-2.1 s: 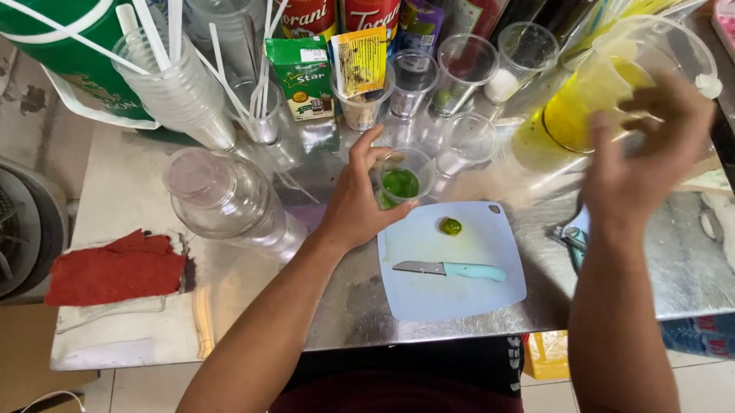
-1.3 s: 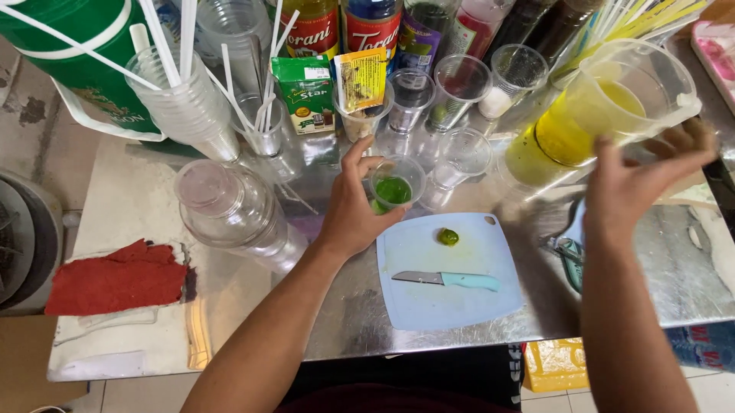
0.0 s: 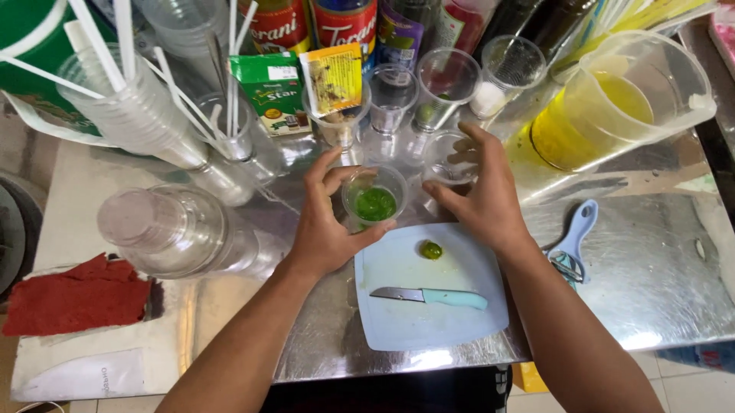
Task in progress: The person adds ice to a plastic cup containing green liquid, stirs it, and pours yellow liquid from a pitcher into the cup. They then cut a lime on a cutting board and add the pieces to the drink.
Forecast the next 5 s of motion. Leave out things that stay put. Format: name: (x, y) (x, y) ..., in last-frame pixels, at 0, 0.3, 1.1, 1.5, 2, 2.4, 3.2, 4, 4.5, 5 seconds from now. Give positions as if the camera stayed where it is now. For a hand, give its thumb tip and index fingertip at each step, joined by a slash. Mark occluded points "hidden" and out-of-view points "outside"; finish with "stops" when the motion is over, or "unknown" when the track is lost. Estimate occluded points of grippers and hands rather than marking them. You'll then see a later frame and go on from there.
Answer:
clear plastic cup of green liquid: (376, 200) (364, 188) (358, 184) (387, 210) (408, 193) (413, 183) (379, 196) (447, 190) (433, 195) (420, 198)
empty clear plastic cup: (451, 163) (447, 163) (459, 161) (423, 129) (284, 195) (285, 211) (286, 228) stops
left hand: (391, 223)/(339, 149) (384, 213)/(327, 145) (380, 205)/(318, 140) (405, 238)/(372, 163) (403, 225)/(378, 186) (375, 249)/(323, 201) (392, 219)/(358, 161) (415, 238)/(362, 159) (401, 231)/(375, 165) (405, 237)/(378, 170)
right hand: (426, 184)/(468, 120) (422, 188)/(470, 114) (432, 180)/(487, 114) (400, 159)/(446, 59) (287, 227)/(274, 158) (294, 264)/(282, 183) (360, 223)/(366, 127) (441, 211)/(475, 130) (425, 224)/(449, 152) (498, 139)/(533, 100)

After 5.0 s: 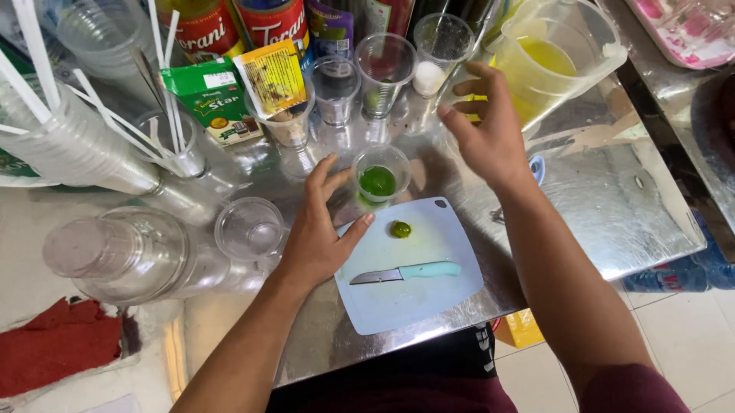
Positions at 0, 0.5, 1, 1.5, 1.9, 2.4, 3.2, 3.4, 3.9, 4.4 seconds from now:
clear plastic cup of green liquid: (379, 178) (379, 178) (379, 178) (379, 178) (379, 178) (379, 178) (377, 178) (379, 179) (353, 195) (355, 193)
clear plastic cup of white granules: (438, 52) (444, 53) (434, 125) (420, 131) (411, 131) (406, 136) (442, 75) stops
small knife with teal handle: (403, 273) (403, 273) (403, 273) (403, 273) (403, 273) (403, 273) (403, 273) (403, 273) (403, 273) (421, 268)
left hand: (371, 218)/(333, 158) (369, 216)/(332, 157) (370, 216)/(334, 156) (369, 215)/(336, 157) (369, 216)/(340, 158) (366, 215)/(350, 165) (366, 213)/(352, 166) (365, 213)/(350, 164) (371, 217)/(335, 157) (363, 216)/(338, 159)
right hand: (440, 109)/(465, 68) (423, 72)/(455, 47) (425, 144)/(456, 96) (418, 131)/(419, 110) (428, 122)/(406, 112) (424, 125)/(406, 109) (431, 104)/(459, 77) (444, 128)/(479, 100) (386, 233)/(388, 172) (456, 270)/(461, 259)

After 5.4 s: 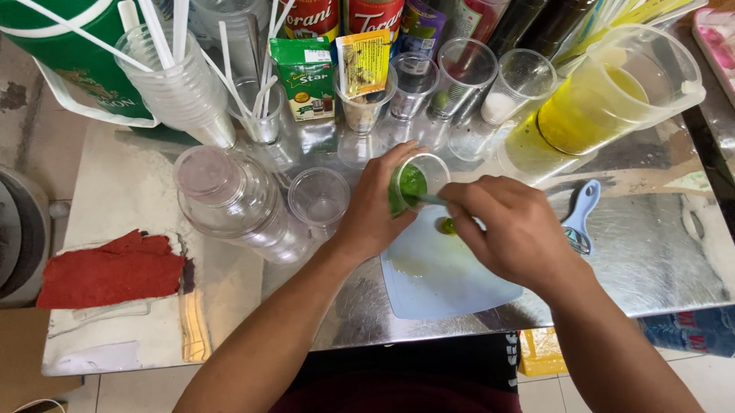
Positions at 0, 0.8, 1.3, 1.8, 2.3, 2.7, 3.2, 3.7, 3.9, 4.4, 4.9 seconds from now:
small knife with teal handle: (430, 200) (510, 189) (479, 252) stops
white plastic spoon: hidden hidden hidden hidden hidden hidden (280, 26) (476, 143) (441, 177) (423, 175) (430, 165)
left hand: (414, 206)/(411, 143) (419, 200)/(399, 140) (414, 196)/(395, 136) (419, 198)/(390, 134) (420, 198)/(397, 139) (419, 202)/(395, 142) (422, 197)/(401, 141) (428, 201)/(395, 137) (429, 206)/(398, 141) (426, 201)/(396, 138) (428, 199)/(395, 137)
right hand: (449, 198)/(446, 196) (555, 191)/(544, 186) (499, 219)/(504, 202) (365, 97)/(353, 72) (251, 48)/(219, 17) (225, 69)/(213, 52) outside (513, 124)/(518, 114) (462, 168)/(459, 152) (431, 171)/(419, 162) (445, 157)/(438, 149)

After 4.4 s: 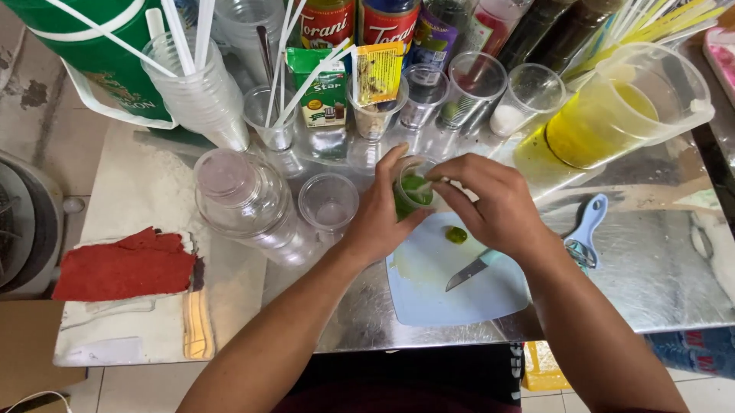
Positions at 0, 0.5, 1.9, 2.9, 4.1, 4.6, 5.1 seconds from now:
clear pitcher of yellow liquid: (620, 107) (620, 107) (655, 115) (534, 166) (545, 152) stops
white plastic spoon: (430, 184) (440, 172) (455, 165) stops
right hand: (438, 180)/(427, 171) (452, 166)/(446, 159) (617, 134)/(727, 129) (507, 214)/(581, 173) (508, 207)/(582, 161) (506, 204)/(583, 165) (513, 204)/(585, 167)

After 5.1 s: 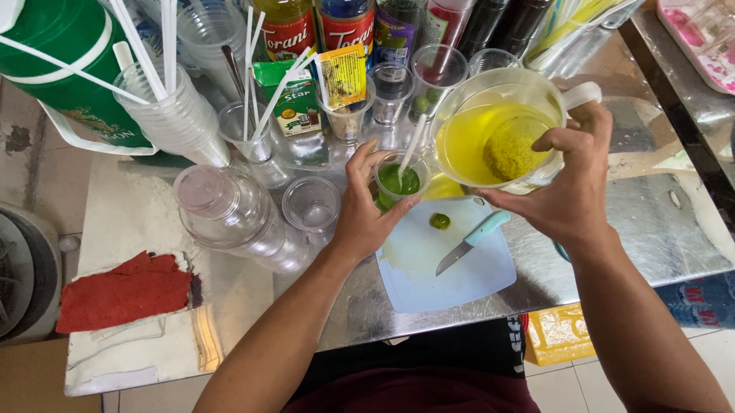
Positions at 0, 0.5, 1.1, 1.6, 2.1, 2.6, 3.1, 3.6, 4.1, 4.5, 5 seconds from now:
clear plastic cup of green liquid: (400, 179) (400, 178) (400, 179) (401, 180) (398, 182) (416, 161) (546, 33) (512, 95) (462, 160) stops
clear pitcher of yellow liquid: (500, 133) (495, 138) (534, 132) (580, 90) (595, 92) stops
left hand: (418, 199)/(373, 142) (418, 200)/(373, 143) (417, 199)/(372, 144) (418, 200)/(375, 146) (419, 212)/(372, 144) (416, 216)/(367, 141) (417, 209)/(379, 144) (412, 202)/(386, 151) (415, 209)/(418, 189) (416, 225)/(420, 210) (429, 240)/(432, 229)
right hand: (485, 183)/(543, 138) (481, 188)/(538, 139) (519, 156)/(595, 132) (562, 99)/(628, 95) (420, 214)/(434, 138) (403, 183)/(410, 112) (554, 48)/outside (505, 128)/(526, 29) (463, 184)/(479, 125) (442, 237)/(442, 216) (492, 237)/(476, 219)

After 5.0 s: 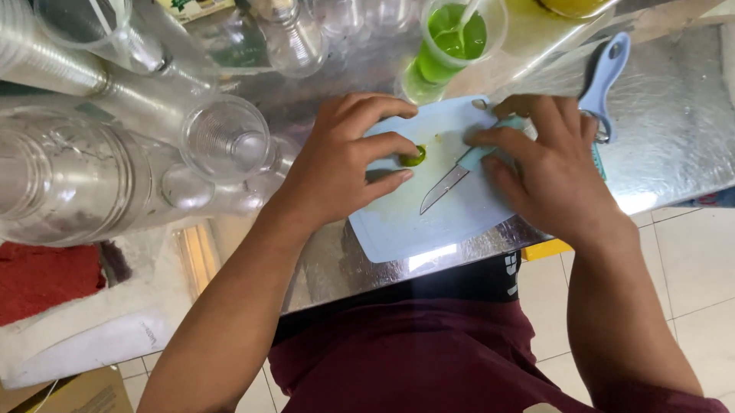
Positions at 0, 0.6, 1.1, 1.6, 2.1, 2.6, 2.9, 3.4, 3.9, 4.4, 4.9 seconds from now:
small knife with teal handle: (465, 166) (499, 152) (480, 184) (464, 182) (461, 198) (431, 192) (425, 198) (424, 196) (419, 193) (422, 206) (445, 223)
left hand: (409, 171)/(411, 158) (408, 154)/(405, 143) (414, 156)/(395, 149) (411, 170)/(398, 152) (408, 164)/(391, 154) (404, 170)/(389, 157) (402, 173)/(386, 159) (401, 170)/(386, 159) (400, 169)/(386, 159) (397, 168)/(383, 162) (393, 168)/(384, 162)
right hand: (495, 158)/(474, 135) (524, 175)/(529, 157) (489, 209)/(482, 178) (474, 205)/(465, 178) (471, 227)/(462, 196) (433, 223)/(432, 199) (426, 231)/(427, 208) (430, 227)/(422, 200) (431, 227)/(421, 194) (433, 239)/(422, 207) (444, 253)/(439, 216)

